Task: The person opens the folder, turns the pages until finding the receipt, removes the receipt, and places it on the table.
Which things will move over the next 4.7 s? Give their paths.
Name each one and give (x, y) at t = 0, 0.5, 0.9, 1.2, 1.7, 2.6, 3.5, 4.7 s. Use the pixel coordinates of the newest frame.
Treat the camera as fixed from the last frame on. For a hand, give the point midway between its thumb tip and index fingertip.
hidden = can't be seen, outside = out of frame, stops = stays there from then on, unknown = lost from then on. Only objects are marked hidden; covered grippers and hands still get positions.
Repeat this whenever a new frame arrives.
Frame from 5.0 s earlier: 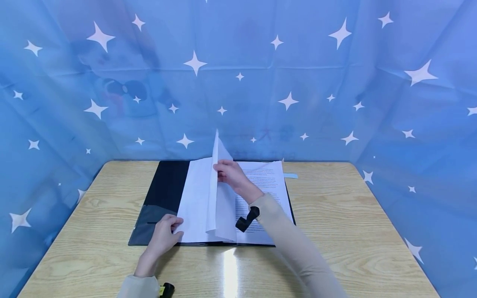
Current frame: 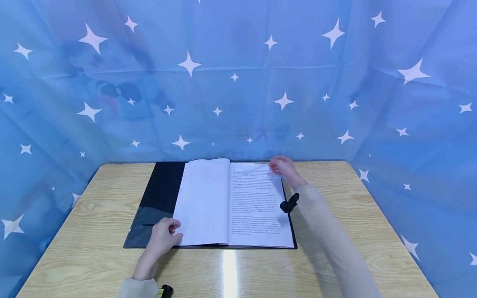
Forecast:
white page with small print: (259, 203) (259, 203) (259, 203) (258, 202) (258, 201) (258, 198) (255, 196) (238, 192)
right hand: (277, 160) (286, 157) (285, 157) (284, 161) (284, 162) (281, 165) (276, 169) (249, 161)

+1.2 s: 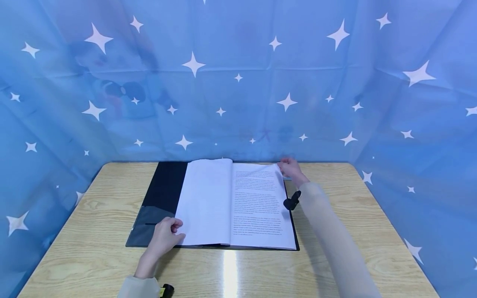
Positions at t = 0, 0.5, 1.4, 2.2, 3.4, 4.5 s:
white page with small print: (261, 203) (261, 202) (261, 199) (258, 196) (241, 192) (216, 197)
right hand: (286, 162) (287, 163) (284, 166) (279, 170) (252, 161) (220, 164)

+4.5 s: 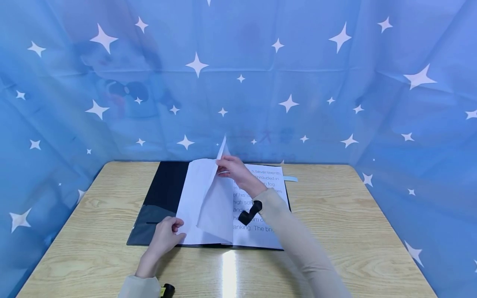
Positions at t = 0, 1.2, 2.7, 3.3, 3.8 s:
white page with small print: (218, 197) (208, 199) stops
right hand: (222, 164) (203, 177) (207, 178) (223, 173) (237, 171)

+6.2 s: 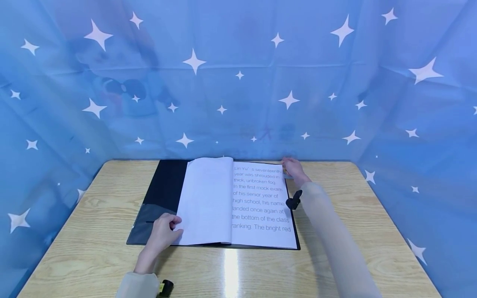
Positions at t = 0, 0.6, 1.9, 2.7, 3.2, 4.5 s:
white page with large print: (262, 204) (262, 203) (262, 200) (259, 196) (254, 194) (229, 191)
right hand: (291, 158) (289, 157) (283, 170) (271, 170) (264, 167) (235, 159)

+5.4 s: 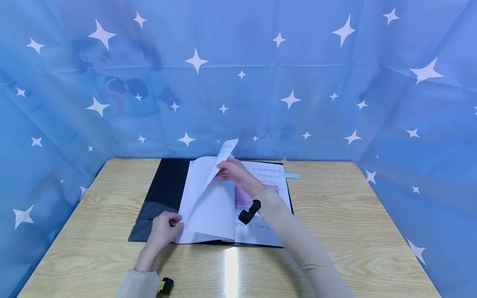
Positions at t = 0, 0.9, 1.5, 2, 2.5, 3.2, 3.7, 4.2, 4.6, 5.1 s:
left hand: (187, 222) (191, 209) (186, 211) (186, 213) (186, 216) (186, 219) (186, 218) (189, 222) stops
right hand: (221, 165) (214, 169) (211, 171) (212, 170) (222, 171) (240, 174) (259, 174) (273, 176) (280, 179) (281, 185)

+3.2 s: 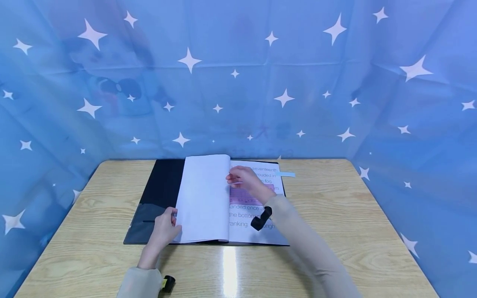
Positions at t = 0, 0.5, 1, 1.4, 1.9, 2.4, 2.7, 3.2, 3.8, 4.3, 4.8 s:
pink receipt: (251, 194) (251, 194) (251, 194) (251, 194) (251, 194) (251, 194) (252, 194) (252, 193) (253, 191) (255, 190) (262, 191)
right hand: (235, 173) (254, 173) (268, 175) (275, 178) (277, 184) (276, 186) (275, 187) (275, 190) (275, 185) (279, 183) (285, 184)

